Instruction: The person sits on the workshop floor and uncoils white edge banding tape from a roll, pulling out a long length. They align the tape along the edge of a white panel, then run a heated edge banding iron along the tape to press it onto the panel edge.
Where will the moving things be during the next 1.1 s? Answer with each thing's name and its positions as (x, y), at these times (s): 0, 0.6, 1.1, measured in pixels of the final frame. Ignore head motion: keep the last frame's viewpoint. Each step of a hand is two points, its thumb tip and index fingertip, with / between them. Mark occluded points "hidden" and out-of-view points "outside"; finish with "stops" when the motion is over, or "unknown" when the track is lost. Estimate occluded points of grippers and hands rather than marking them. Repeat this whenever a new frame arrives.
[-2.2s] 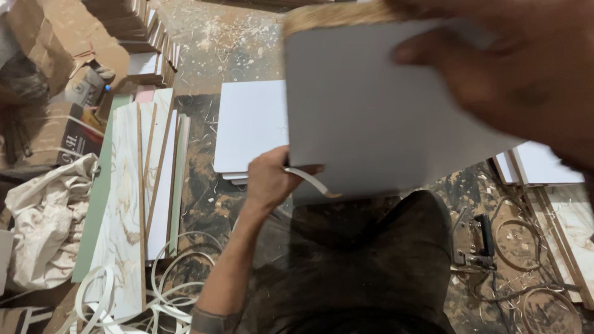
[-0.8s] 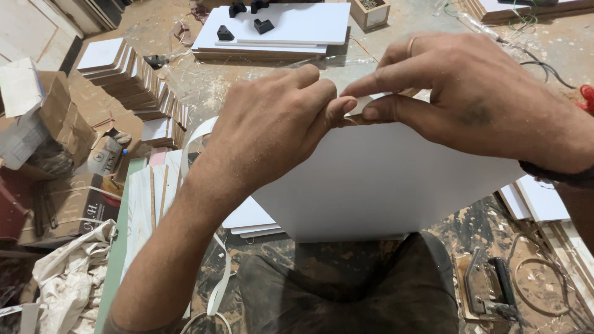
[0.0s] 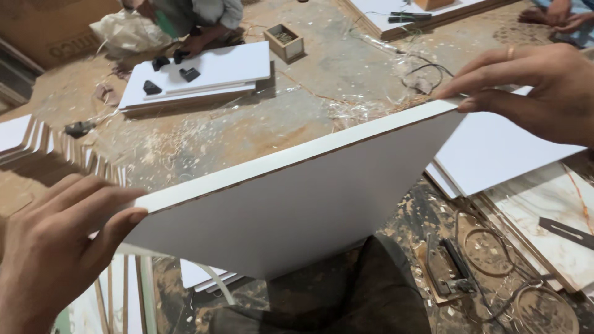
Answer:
white laminated panel: (297, 204) (317, 211) (396, 164)
white edge banding strip: (297, 153) (273, 157) (415, 106)
left hand: (149, 210)/(139, 196) (403, 130)/(396, 117) (402, 128)/(398, 120)
right hand: (470, 110)/(448, 96) (451, 116)/(432, 93) (443, 234)/(447, 231)

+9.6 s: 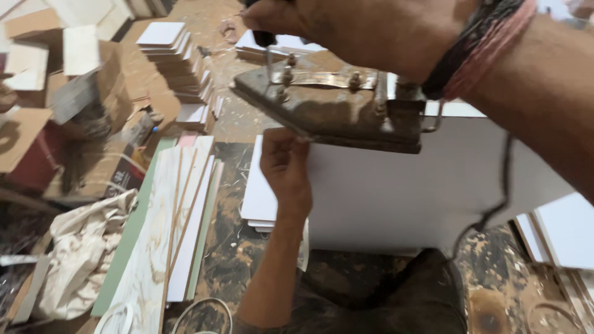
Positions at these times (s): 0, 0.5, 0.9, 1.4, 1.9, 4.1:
white laminated panel: (408, 186) (408, 179) (414, 178) (408, 199) (403, 187) (420, 172)
white edge banding strip: (455, 109) (405, 114) (421, 114) (312, 246) (341, 109) (430, 120)
metal iron with black handle: (334, 102) outside (477, 111) (365, 112) (463, 117) (508, 311)
left hand: (303, 136)/(298, 138) (291, 137)/(286, 135) (287, 137)/(284, 135) (299, 139)/(295, 138) (292, 136)/(277, 114) (321, 80)/(314, 69)
right hand: (264, 27)/(270, 22) (551, 41)/(534, 15) unknown

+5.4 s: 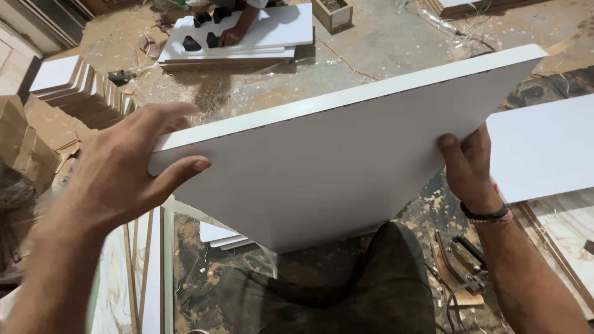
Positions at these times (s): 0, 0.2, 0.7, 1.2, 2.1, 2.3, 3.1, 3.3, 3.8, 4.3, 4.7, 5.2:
white laminated panel: (334, 167) (335, 164) (287, 163) (334, 168) (320, 186) (318, 187) (312, 182) (311, 183) (315, 186) (318, 186) stops
white edge banding strip: (343, 96) (342, 97) (297, 116) (327, 110) (329, 117) (327, 120) (322, 118) (321, 121) (325, 126) (329, 125) (324, 118) (320, 119)
left hand: (221, 155)/(200, 94) (303, 160)/(285, 87) (586, 110)/outside (187, 155)/(190, 76) (119, 149)/(167, 138) (117, 155)/(167, 142) (114, 159)/(162, 158) (112, 158)/(162, 162) (112, 161)/(162, 166) (109, 158)/(158, 167) (112, 157)/(158, 160) (109, 166)/(158, 158)
right hand: (447, 134)/(448, 112) (445, 135)/(448, 112) (446, 145)/(446, 118) (459, 138)/(459, 126) (563, 53)/(559, 67) (567, 59)/(574, 71) (557, 56)/(572, 67) (563, 57)/(544, 78) (572, 57)/(556, 63) (576, 66)/(553, 72) (587, 72)/(587, 59) (458, 42)/(427, 28)

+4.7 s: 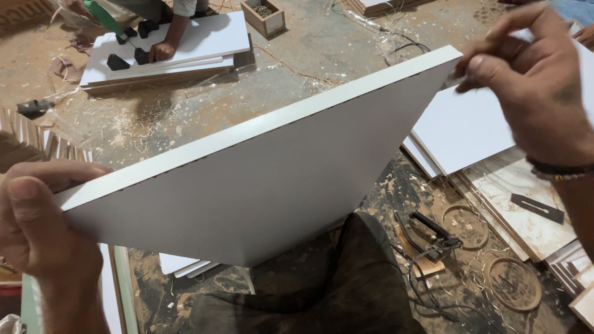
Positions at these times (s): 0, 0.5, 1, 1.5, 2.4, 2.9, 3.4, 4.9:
white laminated panel: (274, 186) (274, 187) (274, 218) (269, 174) (311, 148) (307, 203) (306, 224) (293, 233)
white edge banding strip: (269, 122) (264, 124) (306, 114) (220, 123) (216, 222) (298, 182) (311, 210) (289, 224)
left hand: (26, 202)/(89, 195) (22, 213)/(89, 193) (147, 192)/(102, 170) (200, 197)/(188, 189) (233, 252)/(224, 243) (186, 250)/(177, 239) (220, 256)/(212, 243) (224, 264)/(215, 246)
right hand: (483, 52)/(481, 41) (378, 36)/(351, 26) (78, 252)/(10, 167) (272, 140)/(249, 72) (343, 135)/(330, 106) (405, 173)/(403, 155) (398, 177)/(400, 158) (398, 169)/(397, 165)

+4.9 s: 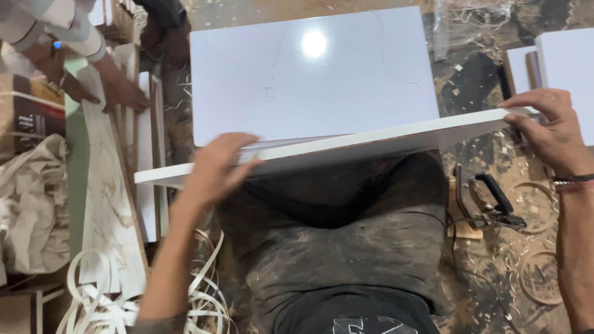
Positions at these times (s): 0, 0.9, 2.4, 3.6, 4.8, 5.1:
white laminated panel: (343, 153) (314, 155) (333, 152) (348, 159) stops
white edge banding strip: (343, 141) (316, 148) (333, 144) (349, 149) (349, 145) (351, 143)
left hand: (261, 161)/(256, 138) (418, 136)/(413, 123) (422, 133)/(414, 125) (172, 141)/(160, 146) (446, 137)/(452, 117) (443, 133)/(439, 119)
right hand: (506, 118)/(508, 112) (487, 124)/(490, 112) (481, 102)/(469, 107) (476, 103)/(465, 112) (463, 104)/(458, 111) (461, 103)/(456, 107)

